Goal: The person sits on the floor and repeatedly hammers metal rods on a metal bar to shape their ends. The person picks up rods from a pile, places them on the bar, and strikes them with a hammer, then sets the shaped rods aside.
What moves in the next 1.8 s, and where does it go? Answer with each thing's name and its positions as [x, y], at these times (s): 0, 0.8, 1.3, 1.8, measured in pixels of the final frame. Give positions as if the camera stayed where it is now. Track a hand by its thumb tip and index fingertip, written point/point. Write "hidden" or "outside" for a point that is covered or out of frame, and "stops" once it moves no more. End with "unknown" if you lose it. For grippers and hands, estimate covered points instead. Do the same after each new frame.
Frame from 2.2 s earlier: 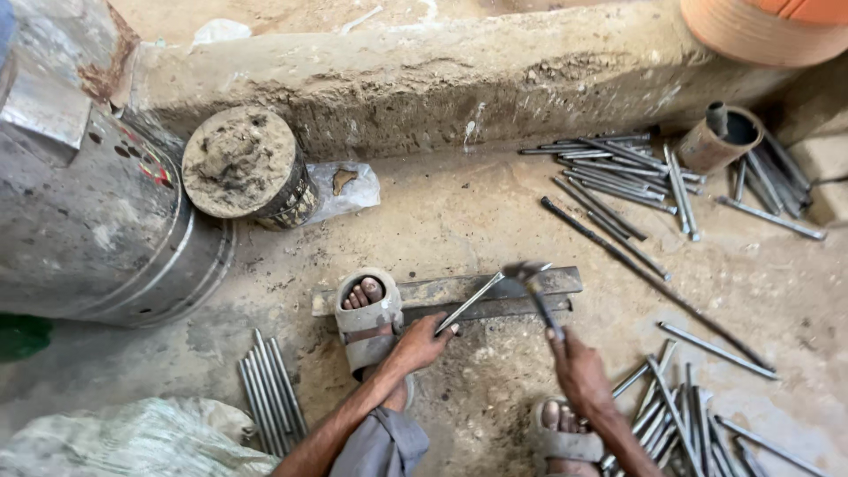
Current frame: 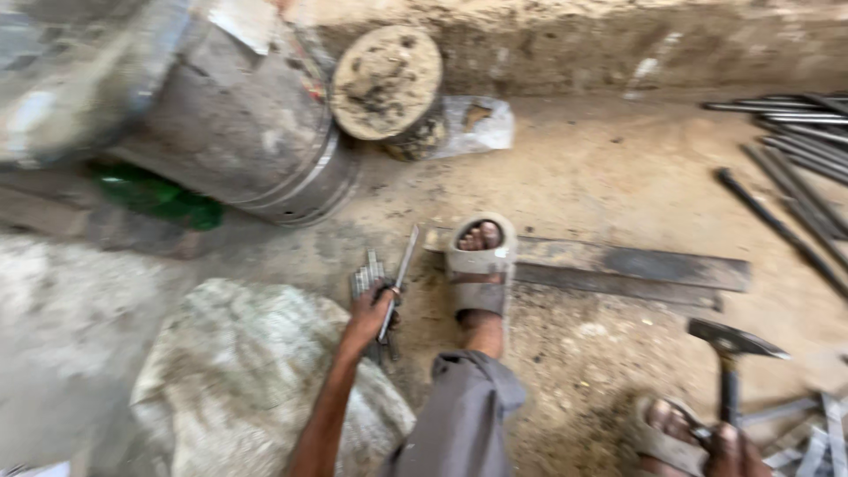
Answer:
hammer with dark handle: [729, 382] [724, 348] [704, 296] [722, 309]
left hand: [397, 289]/[399, 287] [566, 291]/[563, 285] [575, 288]/[569, 276] [577, 288]/[572, 277]
right hand: [740, 430]/[715, 432] [729, 394]/[720, 403] [707, 333]/[706, 349] [723, 342]/[741, 324]

